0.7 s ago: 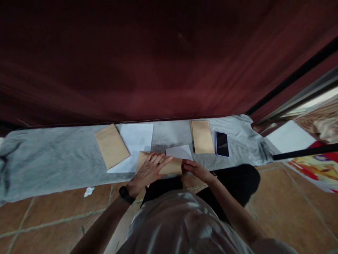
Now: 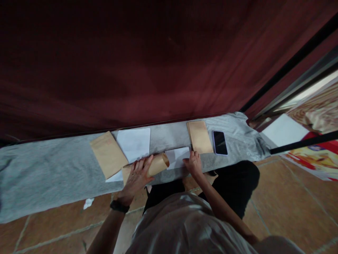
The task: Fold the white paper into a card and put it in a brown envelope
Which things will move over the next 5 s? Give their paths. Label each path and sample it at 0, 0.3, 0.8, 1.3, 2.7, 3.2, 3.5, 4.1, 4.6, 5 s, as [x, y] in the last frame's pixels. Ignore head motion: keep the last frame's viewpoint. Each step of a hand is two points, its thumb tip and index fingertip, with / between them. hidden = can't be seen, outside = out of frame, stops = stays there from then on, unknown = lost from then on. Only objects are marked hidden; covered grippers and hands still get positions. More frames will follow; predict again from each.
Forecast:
brown envelope: [146, 168] [146, 168] [145, 167] [151, 164] [170, 161] [170, 149] [168, 149] [171, 146] [168, 146] [169, 148]
folded white paper: [178, 157] [183, 152] [179, 161] [180, 157] hidden hidden hidden hidden hidden hidden
left hand: [151, 174]/[152, 156] [153, 174]/[151, 156] [155, 174]/[152, 156] [159, 172]/[157, 154] [173, 170]/[178, 154] [164, 167]/[152, 157] [171, 166]/[170, 163] [169, 157]/[167, 157] [162, 156]/[160, 153] [176, 137]/[175, 129]
right hand: [186, 159]/[188, 153] [192, 154]/[193, 154] [189, 159]/[189, 160] [187, 157]/[188, 160] [188, 163]/[188, 164] [185, 159]/[185, 159] [181, 160]/[181, 160] [181, 158]/[181, 158] [176, 166]/[173, 160] [177, 166]/[173, 159]

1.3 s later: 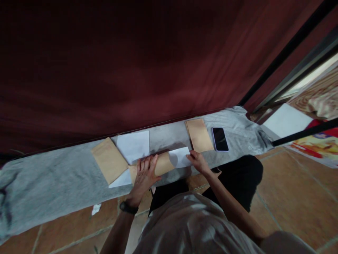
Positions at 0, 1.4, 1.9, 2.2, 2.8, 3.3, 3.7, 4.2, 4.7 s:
brown envelope: [152, 167] [171, 162] [169, 151] [168, 150] stops
left hand: [161, 174]/[157, 156] [174, 171]/[178, 154] [164, 169]/[152, 159] [171, 167]/[170, 164] [170, 158]/[168, 158] [163, 157]/[161, 155] [175, 138]/[173, 129] [177, 144]/[176, 136] [177, 153]/[178, 144]
right hand: [187, 157]/[189, 159] [188, 163]/[189, 163] [185, 159]/[185, 159] [181, 161]/[181, 160] [182, 158]/[182, 158] [177, 166]/[173, 160] [178, 166]/[173, 160] [178, 167]/[173, 160] [182, 165]/[176, 160]

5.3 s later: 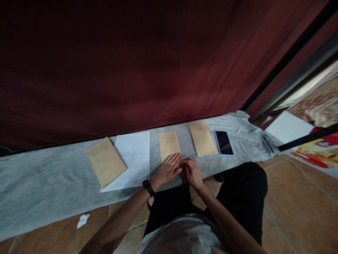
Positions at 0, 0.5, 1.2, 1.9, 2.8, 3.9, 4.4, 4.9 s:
left hand: [182, 170]/[183, 158] [175, 168]/[181, 165] [176, 144]/[177, 136] [179, 159]/[182, 151] [179, 181]/[179, 167] [179, 185]/[180, 168] [179, 185]/[179, 168] [176, 179]/[178, 169]
right hand: [186, 166]/[181, 164] [182, 168]/[178, 164] [183, 168]/[178, 164] [185, 166]/[181, 163] [185, 165]/[181, 163] [185, 166]/[181, 164] [184, 166]/[181, 162] [176, 163]/[174, 153]

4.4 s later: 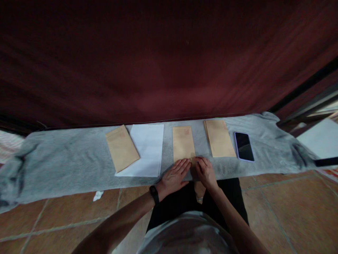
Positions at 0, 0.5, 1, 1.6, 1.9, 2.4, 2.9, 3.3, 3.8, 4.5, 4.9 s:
left hand: [189, 183]/[191, 165] [187, 177]/[190, 167] [187, 143]/[188, 135] [189, 156]/[193, 147] [189, 170]/[192, 158] [188, 182]/[189, 168] [188, 182]/[189, 168] [187, 183]/[186, 172] [188, 181]/[189, 168] [180, 154]/[183, 146] [184, 147]/[184, 138]
right hand: [197, 165]/[193, 160] [188, 160]/[187, 150] [189, 163]/[187, 152] [194, 167]/[189, 159] [197, 169]/[190, 162] [179, 148]/[175, 141] [177, 156]/[173, 146] [182, 170]/[175, 161] [188, 151]/[186, 141] [193, 176]/[188, 160] [193, 176]/[189, 161]

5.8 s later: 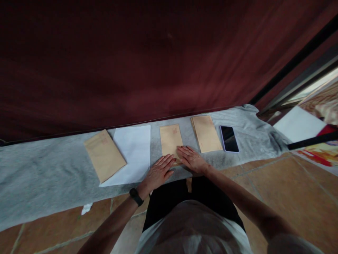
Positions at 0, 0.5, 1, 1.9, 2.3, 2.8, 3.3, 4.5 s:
left hand: [173, 172]/[176, 160] [173, 171]/[176, 161] [172, 169]/[176, 160] [171, 168]/[175, 161] [171, 166]/[175, 162] [170, 165]/[174, 161] [169, 160]/[171, 155] [176, 144]/[178, 137]
right hand: [181, 161]/[176, 152] [176, 142]/[175, 133] [184, 169]/[179, 160] [183, 165]/[178, 162] [182, 162]/[179, 162] [182, 162]/[179, 160] [176, 171]/[172, 161] [184, 168]/[178, 160]

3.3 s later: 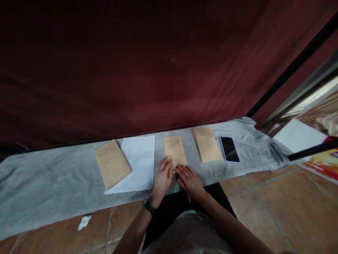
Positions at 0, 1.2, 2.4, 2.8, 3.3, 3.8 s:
left hand: [171, 168]/[174, 163] [179, 153]/[181, 147] [171, 176]/[177, 167] [183, 184]/[184, 171] [172, 180]/[171, 171] [173, 168]/[170, 160]
right hand: [179, 180]/[175, 170] [186, 177]/[181, 169] [182, 182]/[179, 171] [187, 182]/[182, 170] [186, 180]/[182, 169] [181, 175]/[181, 167]

